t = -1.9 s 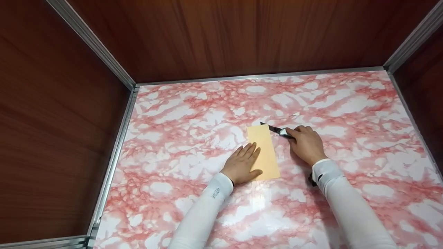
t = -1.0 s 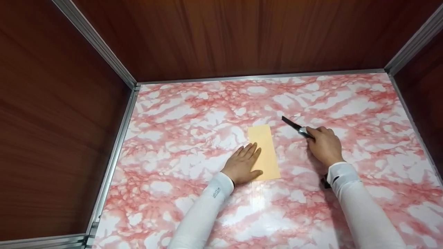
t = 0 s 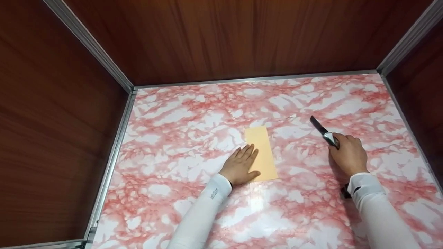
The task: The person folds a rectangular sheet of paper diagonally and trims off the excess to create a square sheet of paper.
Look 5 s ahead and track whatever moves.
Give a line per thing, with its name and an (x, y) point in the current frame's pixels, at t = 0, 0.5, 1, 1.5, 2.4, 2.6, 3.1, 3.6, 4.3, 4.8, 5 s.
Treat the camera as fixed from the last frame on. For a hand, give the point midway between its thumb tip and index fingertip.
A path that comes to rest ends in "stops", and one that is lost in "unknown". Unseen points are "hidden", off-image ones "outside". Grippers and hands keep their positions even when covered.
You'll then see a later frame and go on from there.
narrow yellow paper strip: (262, 154) (262, 154) (262, 154) (262, 154) (264, 147) (272, 148) (294, 146) (300, 146) (304, 146) stops
left hand: (262, 159) (262, 159) (261, 159) (258, 158) (249, 156) unknown
right hand: (335, 138) (320, 136) (260, 159) (259, 159) (264, 160) (271, 158) (294, 156) (299, 154) (272, 149) (273, 142) (271, 143)

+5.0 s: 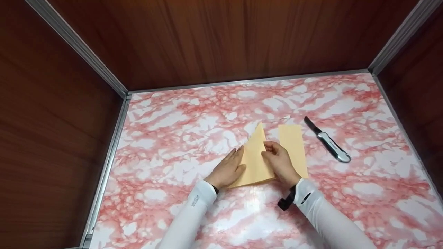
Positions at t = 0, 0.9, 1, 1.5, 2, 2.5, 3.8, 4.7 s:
yellow paper square with diagonal crease: (254, 160) (262, 160) (261, 157) (255, 153) (250, 152) (247, 152) stops
left hand: (247, 153) (256, 161) (252, 160) (235, 148) (226, 144) (224, 142) (224, 142) (243, 161)
right hand: (265, 145) (275, 142) (276, 140) (278, 144) (281, 149) (275, 149) (261, 146) (257, 147)

